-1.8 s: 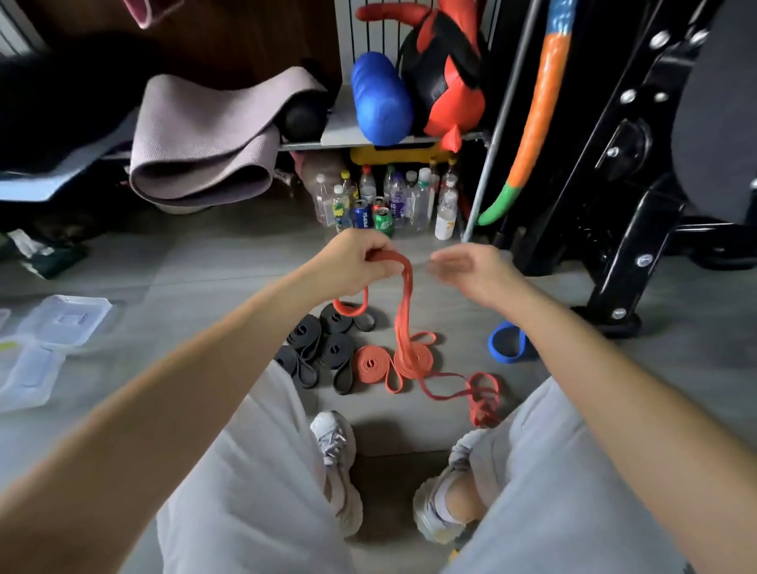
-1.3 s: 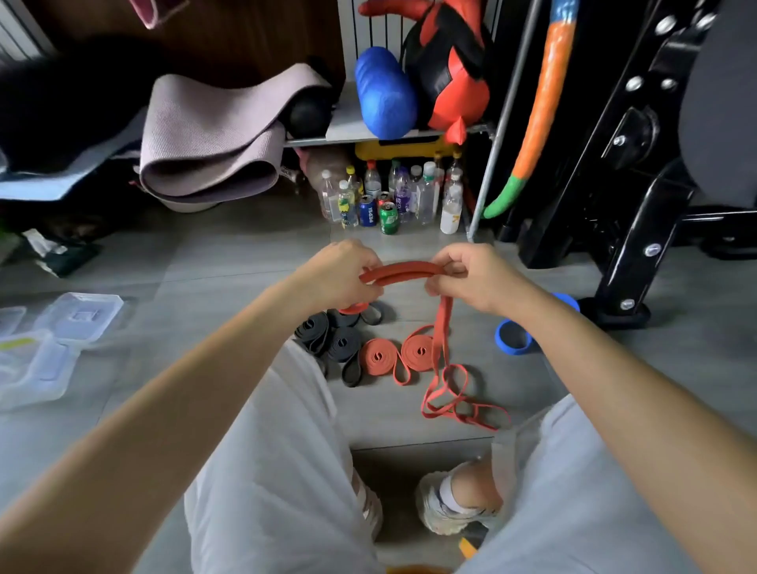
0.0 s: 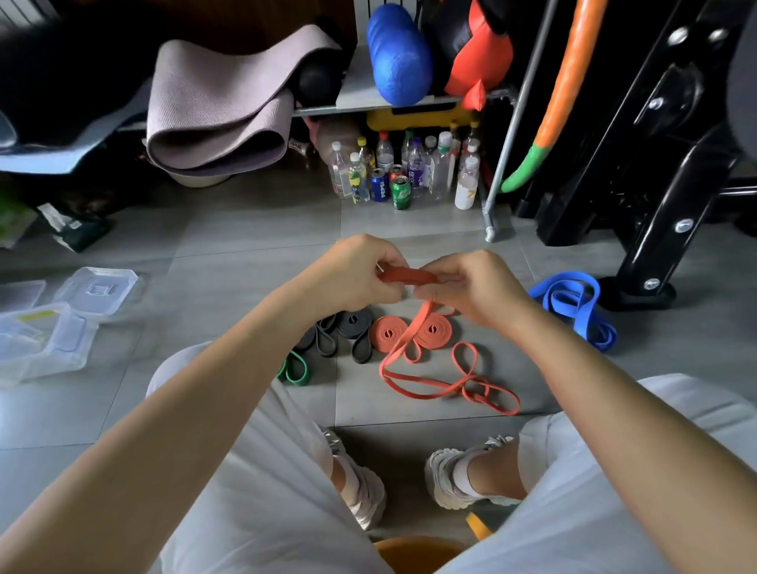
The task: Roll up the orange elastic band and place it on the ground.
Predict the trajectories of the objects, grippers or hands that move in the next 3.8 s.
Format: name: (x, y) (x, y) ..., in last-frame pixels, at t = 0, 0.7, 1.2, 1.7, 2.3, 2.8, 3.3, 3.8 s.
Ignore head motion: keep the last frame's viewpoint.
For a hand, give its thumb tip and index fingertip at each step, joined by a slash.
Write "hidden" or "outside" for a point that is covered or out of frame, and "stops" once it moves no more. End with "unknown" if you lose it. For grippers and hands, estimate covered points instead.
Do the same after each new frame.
orange elastic band: (408, 276) (413, 272) (416, 261) (410, 276) (406, 294) (407, 275) (403, 277) (412, 281)
left hand: (401, 289)/(411, 281) (397, 279)/(401, 266) (411, 262)/(418, 262) (398, 286)/(401, 274) (406, 305)/(406, 280) (404, 287)/(410, 276) (393, 279)/(402, 268) (411, 299)/(412, 263)
right hand: (414, 293)/(406, 278) (423, 297)/(413, 282) (415, 281)/(412, 264) (418, 292)/(412, 279) (409, 302)/(403, 294) (412, 296)/(410, 277) (404, 294)/(402, 280) (412, 292)/(409, 280)

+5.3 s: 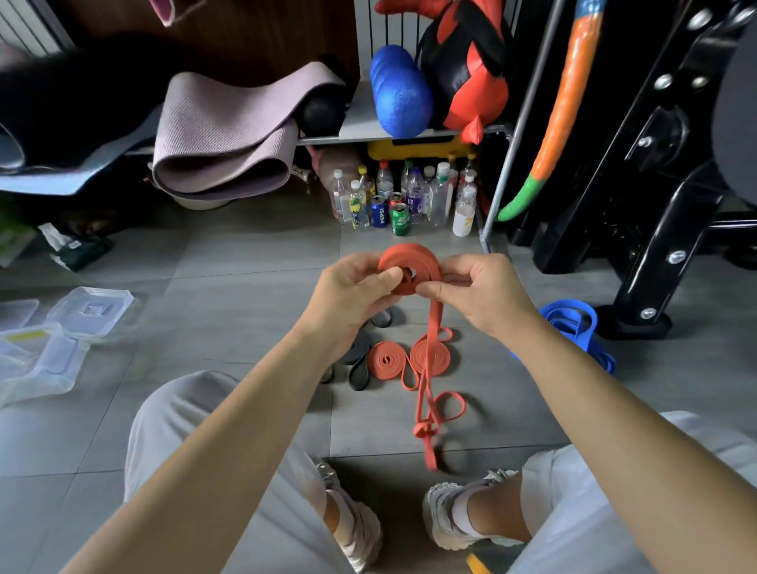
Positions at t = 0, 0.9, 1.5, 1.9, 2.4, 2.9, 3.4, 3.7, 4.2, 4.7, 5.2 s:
orange elastic band: (410, 266) (405, 270) (400, 258) (407, 284) (409, 248) (402, 265) (406, 284) (402, 279) (394, 302) (393, 274) (407, 310)
left hand: (400, 273)/(404, 261) (397, 271)/(393, 235) (380, 259)/(385, 245) (398, 285)/(412, 247) (395, 256)/(391, 239) (397, 264)/(402, 246) (399, 278)/(404, 242) (396, 270)/(404, 257) (396, 298)/(401, 268) (381, 270)/(383, 250) (400, 306)/(405, 263)
right hand: (416, 291)/(414, 268) (415, 285)/(413, 266) (416, 277)/(415, 254) (411, 297)/(406, 276) (424, 276)/(421, 252) (418, 287)/(418, 271) (420, 292)/(415, 274) (412, 294)/(411, 275) (408, 304)/(400, 287) (420, 286)/(419, 266) (420, 314)/(417, 295)

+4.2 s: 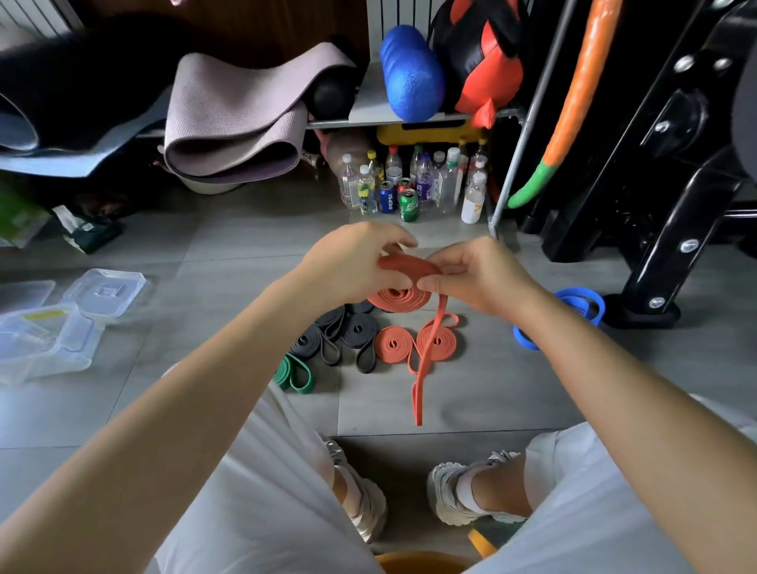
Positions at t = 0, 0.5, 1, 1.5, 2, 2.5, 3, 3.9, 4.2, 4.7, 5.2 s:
orange elastic band: (405, 283) (405, 255) (417, 291) (415, 251) (425, 291) (415, 265) (416, 295) (421, 281) (418, 294) (414, 265) (424, 270)
left hand: (407, 278)/(412, 250) (393, 251)/(395, 232) (411, 287)/(416, 245) (393, 249)/(397, 226) (415, 280)/(430, 253) (395, 259)/(398, 232) (413, 281)/(418, 264) (410, 270)/(405, 232) (417, 281)/(416, 269) (396, 257)/(399, 236) (411, 265)/(407, 243)
right hand: (419, 285)/(411, 269) (431, 267)/(430, 248) (429, 296)/(427, 277) (443, 277)/(441, 253) (430, 291)/(427, 273) (448, 280)/(448, 254) (428, 291)/(424, 276) (443, 281)/(442, 259) (435, 285)/(429, 260) (450, 276)/(452, 251) (454, 279)/(453, 259)

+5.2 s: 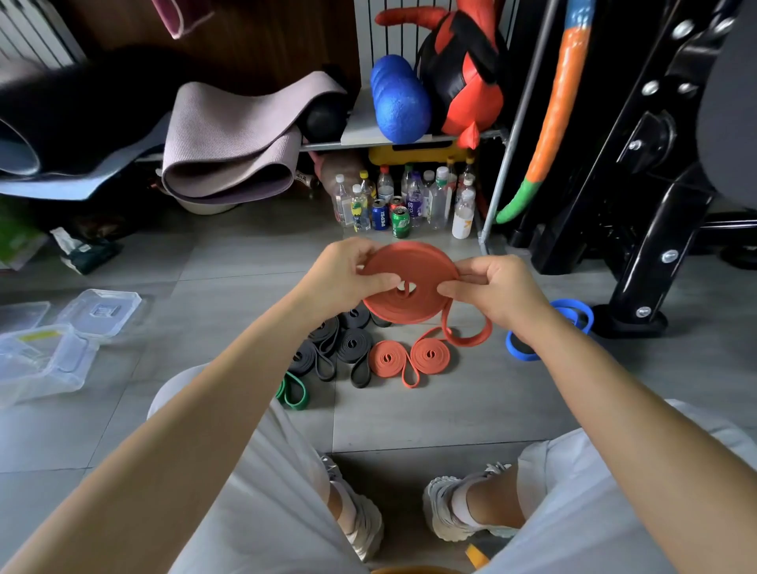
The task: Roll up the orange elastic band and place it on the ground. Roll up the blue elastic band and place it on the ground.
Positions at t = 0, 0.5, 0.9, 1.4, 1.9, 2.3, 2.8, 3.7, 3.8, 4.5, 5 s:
orange elastic band: (409, 282) (409, 297) (427, 278) (430, 233) (448, 279) (467, 315) (456, 319) (456, 319) (457, 319) (458, 319) (460, 313)
blue elastic band: (568, 317) (568, 317) (568, 317) (568, 317) (568, 317) (568, 317) (568, 317) (568, 317) (568, 317) (568, 317) (533, 271)
left hand: (396, 277)/(393, 256) (402, 275)/(404, 265) (392, 261)/(397, 251) (402, 218)/(405, 215) (427, 275)/(427, 278) (430, 340)/(426, 334) (443, 348)/(446, 338) (444, 327)/(441, 312) (445, 323)/(440, 310) (466, 339)/(472, 322) (462, 341)/(467, 330)
right hand: (438, 290)/(436, 271) (432, 290)/(428, 269) (455, 276)/(459, 255) (449, 235)/(453, 237) (461, 291)/(459, 288) (478, 321)/(483, 323) (465, 324)/(473, 331) (475, 325)/(479, 322) (480, 321)/(480, 320) (481, 332)/(483, 328) (522, 350)/(521, 350)

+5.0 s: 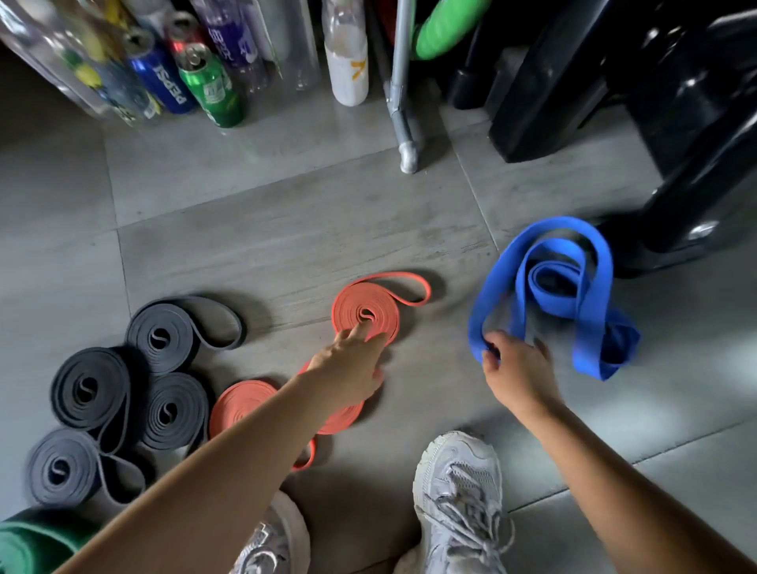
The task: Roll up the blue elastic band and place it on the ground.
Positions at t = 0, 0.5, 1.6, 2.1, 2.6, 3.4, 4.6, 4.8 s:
orange elastic band: (367, 312) (356, 402) stops
blue elastic band: (556, 290) (658, 461) hidden hidden hidden hidden hidden hidden
left hand: (379, 368)/(387, 332) (622, 552)/(621, 464) unknown
right hand: (491, 358)/(490, 359) (642, 565)/(651, 470) unknown

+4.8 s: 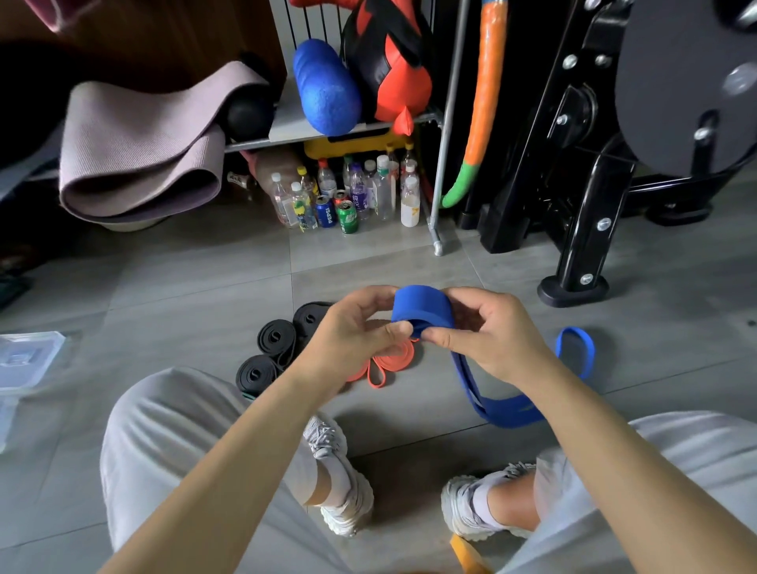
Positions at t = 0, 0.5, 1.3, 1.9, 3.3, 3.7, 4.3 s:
blue elastic band: (422, 310) (414, 296) (412, 268) (408, 261) (401, 287) (392, 269) (391, 293)
left hand: (414, 329)/(409, 293) (395, 317)/(399, 274) (394, 282)/(405, 235) (392, 276)/(398, 248) (388, 300)/(395, 268) (385, 288)/(384, 243) (390, 305)/(402, 253)
right hand: (421, 334)/(420, 303) (422, 334)/(422, 290) (409, 292)/(409, 244) (410, 292)/(414, 254) (404, 309)/(398, 268) (407, 301)/(408, 254) (389, 323)/(394, 297)

